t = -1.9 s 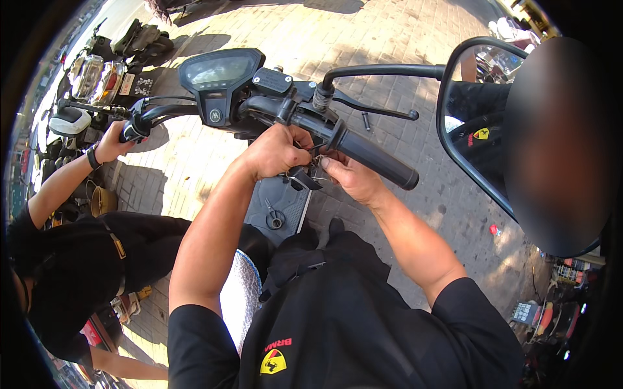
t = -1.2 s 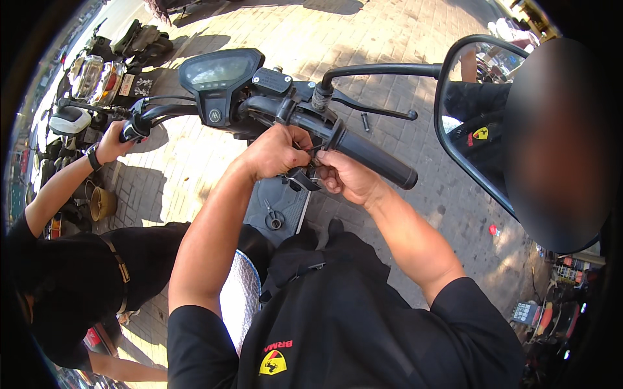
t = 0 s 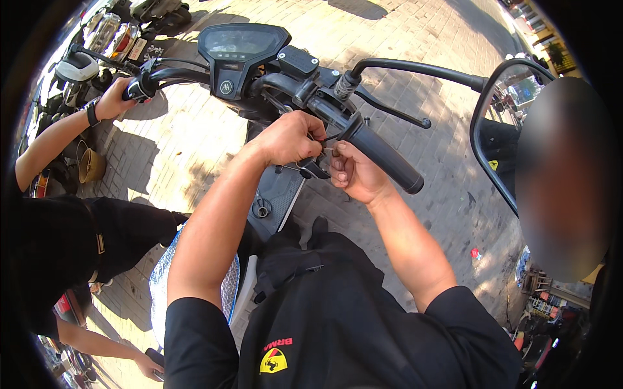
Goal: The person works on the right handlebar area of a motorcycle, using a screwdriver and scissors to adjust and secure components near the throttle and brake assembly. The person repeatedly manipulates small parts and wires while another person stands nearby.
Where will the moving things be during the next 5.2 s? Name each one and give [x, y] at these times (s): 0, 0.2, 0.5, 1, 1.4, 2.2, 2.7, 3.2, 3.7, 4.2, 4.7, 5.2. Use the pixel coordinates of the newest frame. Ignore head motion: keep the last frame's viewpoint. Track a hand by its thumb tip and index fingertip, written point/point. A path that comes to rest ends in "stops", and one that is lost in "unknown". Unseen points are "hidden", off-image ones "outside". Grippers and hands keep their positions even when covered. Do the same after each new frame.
black-handled scissors: [260, 205] [260, 205] [260, 205] [260, 205] [259, 200] [359, 209] [352, 193] [340, 182] [342, 175] [365, 185] [308, 207] [288, 200]
black switch housing with wires: [314, 167] [324, 163] [354, 161] hidden hidden [326, 155] [327, 155] [326, 159] [330, 158] [329, 159] [325, 153] [325, 153]
left hand: [313, 151]/[317, 146] [324, 145]/[328, 136] [338, 133]/[335, 118] [293, 230]/[284, 218] [290, 236]/[281, 224] [302, 152]/[299, 138] [319, 143]/[309, 128] [319, 143]/[318, 136] [322, 142]/[322, 133] [323, 140]/[322, 133] [295, 164]/[293, 162] [297, 217]/[296, 214]
right hand: [343, 145]/[343, 153] [334, 174]/[334, 181] [287, 210]/[286, 210] [274, 207]/[277, 204] [267, 209]/[272, 200] [348, 214]/[355, 204] [342, 186]/[351, 179] [330, 176]/[339, 176] [333, 174]/[345, 172] [353, 165]/[361, 163] [302, 215]/[313, 206] [287, 206]/[295, 201]

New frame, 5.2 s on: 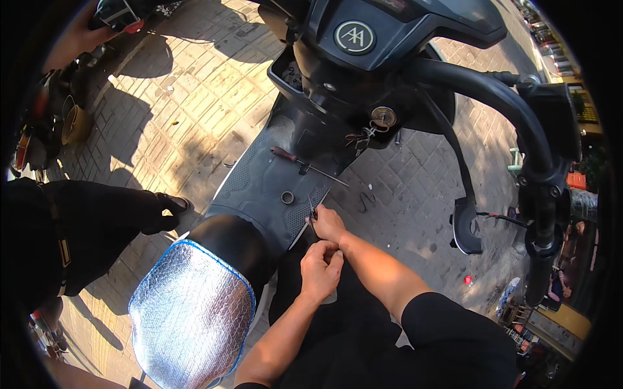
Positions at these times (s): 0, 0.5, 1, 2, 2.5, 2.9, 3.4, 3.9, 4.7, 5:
black-handled scissors: [312, 213] [301, 205] [301, 205] [301, 205] [301, 205] [301, 205] [301, 205] [301, 205] hidden hidden
black switch housing with wires: [465, 226] [465, 226] [470, 229] [452, 231] [441, 227] [436, 223] [438, 224] [433, 225] [438, 221] [441, 226]
left hand: [337, 252]/[335, 247] [346, 244]/[348, 238] [458, 210]/[445, 178] [427, 193]/[427, 180] [428, 190]/[428, 177] [426, 190]/[425, 176] [427, 188]/[421, 177] [419, 186]/[419, 177] [432, 178]/[424, 172] [438, 181]/[427, 175]
right hand: [310, 219]/[318, 214] [318, 218]/[321, 213] [463, 207]/[468, 196] [451, 206]/[460, 194] [438, 193]/[441, 180] [433, 184]/[434, 173] [435, 185]/[430, 174] [424, 198]/[425, 181] [433, 199]/[430, 186] [437, 192]/[432, 185]

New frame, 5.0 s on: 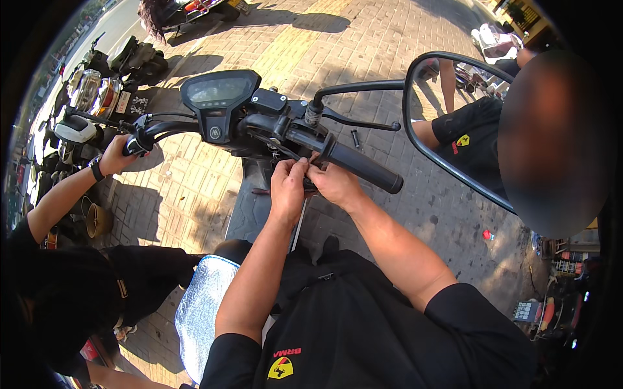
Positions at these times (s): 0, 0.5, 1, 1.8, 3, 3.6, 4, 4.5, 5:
left hand: [301, 160]/[304, 160] [304, 158]/[298, 162] [298, 160]/[296, 163] [291, 163]/[293, 166] [291, 166]/[289, 168] [277, 169]/[282, 168] [256, 201]/[261, 204] [299, 231]/[298, 236] [276, 223]/[272, 224]
right hand: [309, 166]/[309, 164] [314, 163]/[309, 164] [311, 170]/[308, 164] [300, 170]/[301, 164] [302, 172]/[301, 169] [305, 172]/[304, 167] [312, 172]/[314, 166] [329, 173]/[337, 167] [365, 214]/[365, 210]

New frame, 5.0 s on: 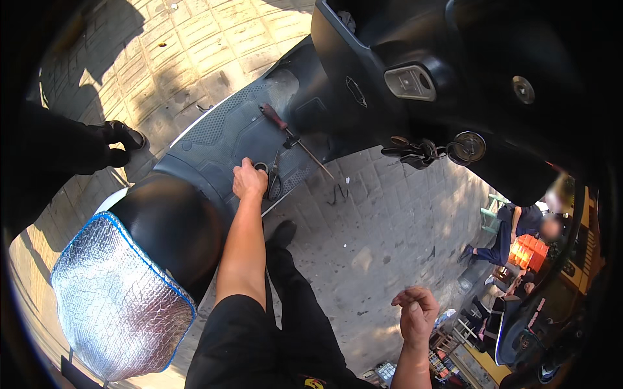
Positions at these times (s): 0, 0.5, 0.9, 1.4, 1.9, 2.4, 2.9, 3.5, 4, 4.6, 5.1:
roll of black electrical tape: [261, 169] [251, 170] [240, 172] [242, 188] [246, 184] [252, 196] [301, 269] [348, 333] [374, 345] [375, 355] [343, 351]
left hand: [257, 170]/[249, 164] [246, 167]/[240, 165] [240, 175]/[237, 168] [242, 187]/[233, 184] [242, 181]/[234, 180] [247, 186]/[246, 180] [296, 236]/[299, 230] [339, 293]/[339, 288] [361, 332]/[357, 329] [343, 348]/[327, 351] [337, 349]/[341, 328]
right hand: [413, 305]/[412, 292] [333, 258]/[334, 250] [323, 257]/[324, 250] [299, 232]/[301, 221] [278, 179]/[277, 179] [285, 193]/[291, 181] [326, 265]/[325, 262] [366, 320]/[373, 319] [382, 318]/[390, 317] [412, 318]/[377, 312] [351, 323]/[350, 325]

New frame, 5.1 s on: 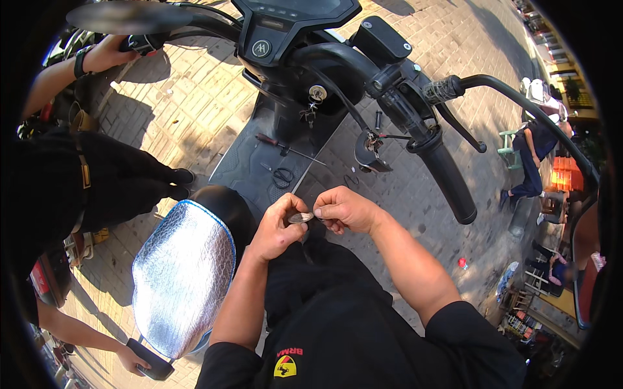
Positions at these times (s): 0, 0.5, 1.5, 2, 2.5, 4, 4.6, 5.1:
roll of black electrical tape: [300, 219] [304, 224] [259, 191] stops
black switch housing with wires: [370, 153] [370, 153] [370, 153] [370, 153] [370, 153] [361, 153] [356, 154] [355, 152]
short strip of black tape: hidden hidden [333, 213] [351, 223] [379, 222] [357, 130] stops
left hand: [305, 227]/[304, 214] [304, 225]/[303, 216] [321, 206]/[319, 207] [349, 218]/[347, 219] [373, 215]/[370, 220] [351, 130]/[349, 119] stops
right hand: [313, 213]/[317, 217] [313, 217]/[317, 223] [338, 212]/[339, 214] [355, 215]/[352, 216] [388, 220]/[381, 218] [360, 133]/[358, 122] stops

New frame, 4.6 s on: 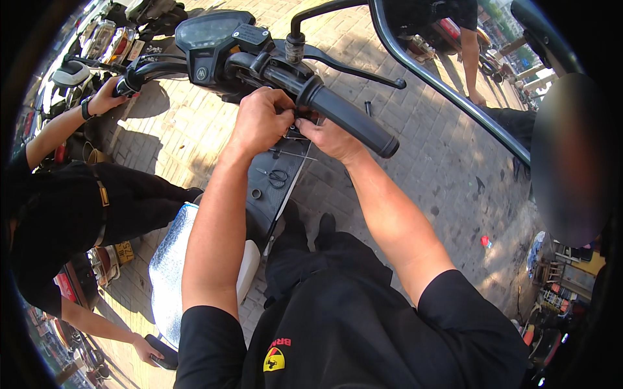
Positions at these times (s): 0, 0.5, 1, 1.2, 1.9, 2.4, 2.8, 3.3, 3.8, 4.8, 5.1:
right hand: [298, 119]/[297, 105] [301, 116]/[298, 108] [301, 120]/[299, 108] [302, 120]/[300, 108] [304, 120]/[301, 107] [300, 121]/[298, 111] [299, 127]/[298, 122] [302, 117]/[296, 111] [298, 122]/[298, 108] [293, 115]/[294, 112] [300, 109]/[302, 110]

